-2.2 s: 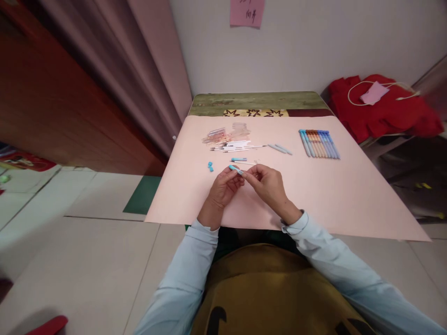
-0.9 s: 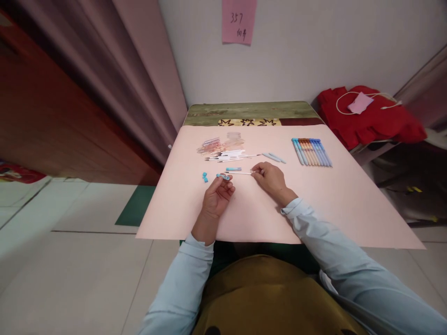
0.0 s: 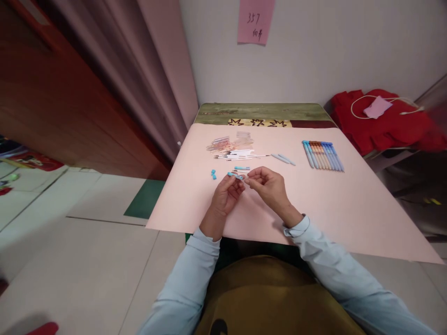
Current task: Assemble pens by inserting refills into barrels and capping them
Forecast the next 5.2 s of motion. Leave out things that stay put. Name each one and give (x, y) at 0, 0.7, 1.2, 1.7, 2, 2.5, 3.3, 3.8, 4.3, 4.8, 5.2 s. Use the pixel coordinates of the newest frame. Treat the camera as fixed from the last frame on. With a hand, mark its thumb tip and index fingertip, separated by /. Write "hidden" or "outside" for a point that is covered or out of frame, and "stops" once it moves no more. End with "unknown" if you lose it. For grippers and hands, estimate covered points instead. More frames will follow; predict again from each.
blue pen grip section: (235, 176) (236, 175) (238, 173) (235, 175) (235, 174) (235, 175) (237, 171) (249, 174) (256, 173) (239, 170) (237, 169)
left hand: (237, 176)/(237, 176) (237, 174)/(237, 174) (239, 172)/(241, 171) (236, 173)/(236, 173) (235, 173)/(236, 172) (236, 174)/(236, 173) (234, 177)/(235, 170) (246, 179)/(247, 175) (253, 178)/(255, 175) (236, 173)/(238, 168) (236, 171)/(238, 167)
right hand: (244, 180)/(249, 178) (248, 173)/(252, 170) (244, 173)/(246, 170) (226, 158)/(226, 161) (223, 159)/(225, 160) (223, 158)/(226, 160) (240, 167)/(238, 169) (255, 170)/(250, 171) (261, 171)/(259, 169) (292, 162)/(292, 158) (292, 162)/(291, 161)

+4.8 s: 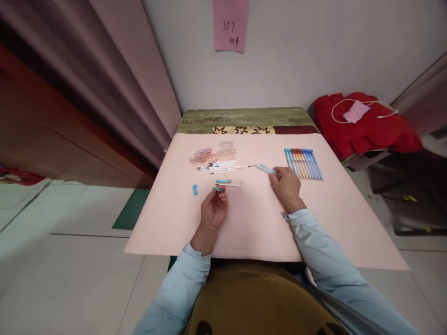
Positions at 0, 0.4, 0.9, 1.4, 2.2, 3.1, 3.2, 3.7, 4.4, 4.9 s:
blue pen grip section: (219, 188) (217, 187) (204, 186) (208, 186) (210, 188) (210, 189) (210, 189) (210, 189) (204, 187) (205, 188)
light blue pen barrel: (268, 169) (269, 169) (269, 168) (276, 168) (243, 193) (275, 188) (270, 187) (252, 199) (255, 199) (249, 209)
white pen refill: (229, 185) (229, 185) (229, 185) (229, 185) (230, 184) (256, 187) (258, 188) (247, 180) (228, 188) (227, 188)
left hand: (216, 190)/(218, 187) (216, 189)/(218, 185) (204, 187)/(206, 183) (207, 186)/(210, 183) (208, 187)/(211, 187) (209, 188)/(212, 188) (209, 188)/(212, 188) (210, 188)/(213, 188) (203, 187)/(205, 187) (203, 187)/(205, 187)
right hand: (273, 175)/(274, 170) (273, 174)/(274, 172) (275, 173)/(275, 173) (279, 173)/(278, 170) (238, 188)/(237, 187) (255, 188)/(254, 189) (252, 189)/(251, 190) (243, 196)/(247, 202) (251, 204)/(248, 192) (253, 215)/(249, 213)

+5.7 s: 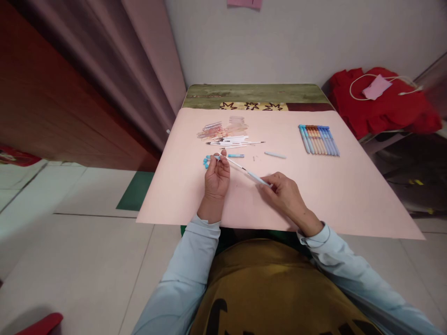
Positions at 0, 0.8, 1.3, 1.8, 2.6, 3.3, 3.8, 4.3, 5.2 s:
blue pen grip section: (216, 158) (225, 159) (226, 160) (228, 160) (232, 160) (233, 160) (236, 148) (241, 130) (246, 137)
light blue pen barrel: (258, 179) (247, 169) (251, 171) (252, 172) (254, 172) (251, 171) (259, 156) (260, 138) (264, 148)
left hand: (214, 157)/(217, 155) (227, 159)/(231, 158) (227, 156)/(230, 160) (233, 158)/(234, 160) (237, 160)/(238, 161) (239, 162)/(240, 160) (244, 147)/(244, 150) (252, 127)/(249, 135) (259, 138)/(258, 144)
right hand: (262, 185)/(258, 183) (252, 177)/(252, 178) (259, 179)/(260, 178) (257, 178)/(258, 178) (260, 176)/(260, 175) (257, 170)/(258, 178) (263, 158)/(264, 159) (267, 138)/(267, 144) (267, 152)/(266, 156)

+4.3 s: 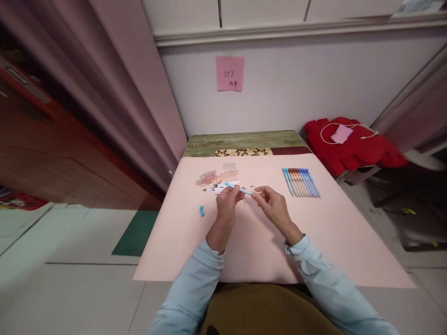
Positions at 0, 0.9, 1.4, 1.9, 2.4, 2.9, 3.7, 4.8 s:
blue pen grip section: (233, 186) (237, 191) (236, 195) (233, 200) (243, 198) (244, 198) (239, 201) (239, 205)
light blue pen barrel: (249, 193) (252, 201) (248, 205) (248, 210) (252, 207) (254, 208) (252, 212) (249, 214)
small blue pen cap: (202, 208) (202, 208) (202, 208) (202, 208) hidden hidden (230, 193) (234, 200)
left hand: (241, 185)/(240, 189) (247, 194)/(247, 197) (246, 199)/(248, 202) (243, 203)/(244, 207) (219, 202)/(218, 203) (204, 207)/(201, 209) (228, 190)/(229, 193) (231, 194)/(229, 199)
right hand: (253, 194)/(255, 195) (255, 205)/(256, 206) (253, 207)/(251, 217) (247, 214)/(248, 214) (256, 212)/(256, 213) (257, 212)/(256, 213) (256, 218)/(255, 217) (253, 218)/(254, 218)

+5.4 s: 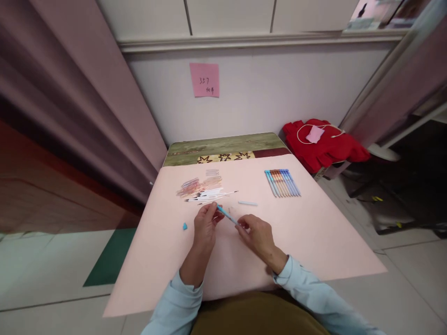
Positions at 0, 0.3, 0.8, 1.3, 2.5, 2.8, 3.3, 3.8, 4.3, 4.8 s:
blue pen grip section: (224, 212) (248, 185) (264, 176) (267, 178) stops
light blue pen barrel: (234, 221) (254, 197) (267, 184) (269, 184) (272, 191) stops
small blue pen cap: (219, 207) (244, 178) (262, 170) (264, 172) stops
blue pen grip section: (212, 212) (212, 212) (212, 212) (212, 212) (212, 212) (212, 212) (212, 212) (227, 214) (226, 218) (220, 219)
left hand: (216, 203)/(216, 206) (217, 219)/(214, 219) (219, 237)/(218, 236) (218, 237)/(219, 237) (215, 217)/(217, 218) (207, 217)/(208, 214) (211, 218)/(214, 212) (223, 220)/(226, 215) (224, 222)/(228, 218) (223, 219)/(224, 219)
right hand: (239, 226)/(240, 226) (258, 202)/(259, 203) (270, 187)/(271, 188) (271, 187)/(272, 187) (232, 209)/(234, 211) (233, 208)/(234, 210) (244, 200)/(244, 202) (232, 213)/(231, 207) (231, 216)/(231, 215) (228, 220)/(227, 221)

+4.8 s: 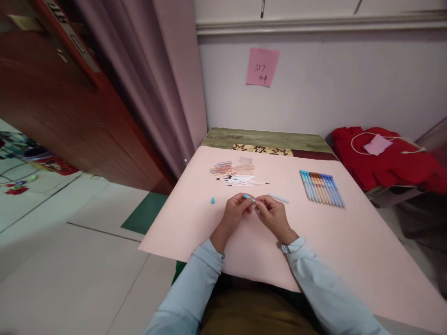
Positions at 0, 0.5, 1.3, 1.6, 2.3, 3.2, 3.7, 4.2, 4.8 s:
blue pen grip section: (249, 198) (250, 200) (241, 191) (236, 188) (235, 190) (236, 190) (243, 190) (248, 195) (244, 194)
left hand: (253, 199)/(253, 201) (253, 198)/(251, 203) (243, 189)/(243, 194) (234, 185)/(235, 189) (234, 189)/(234, 185) (234, 188)/(235, 185) (249, 194)/(245, 189) (253, 198)/(251, 191) (249, 196)/(246, 192)
right hand: (256, 202)/(254, 204) (258, 185)/(253, 182) (274, 180)/(273, 180) (269, 189)/(268, 189) (264, 192)/(262, 194) (262, 193)/(261, 195) (249, 193)/(247, 193) stops

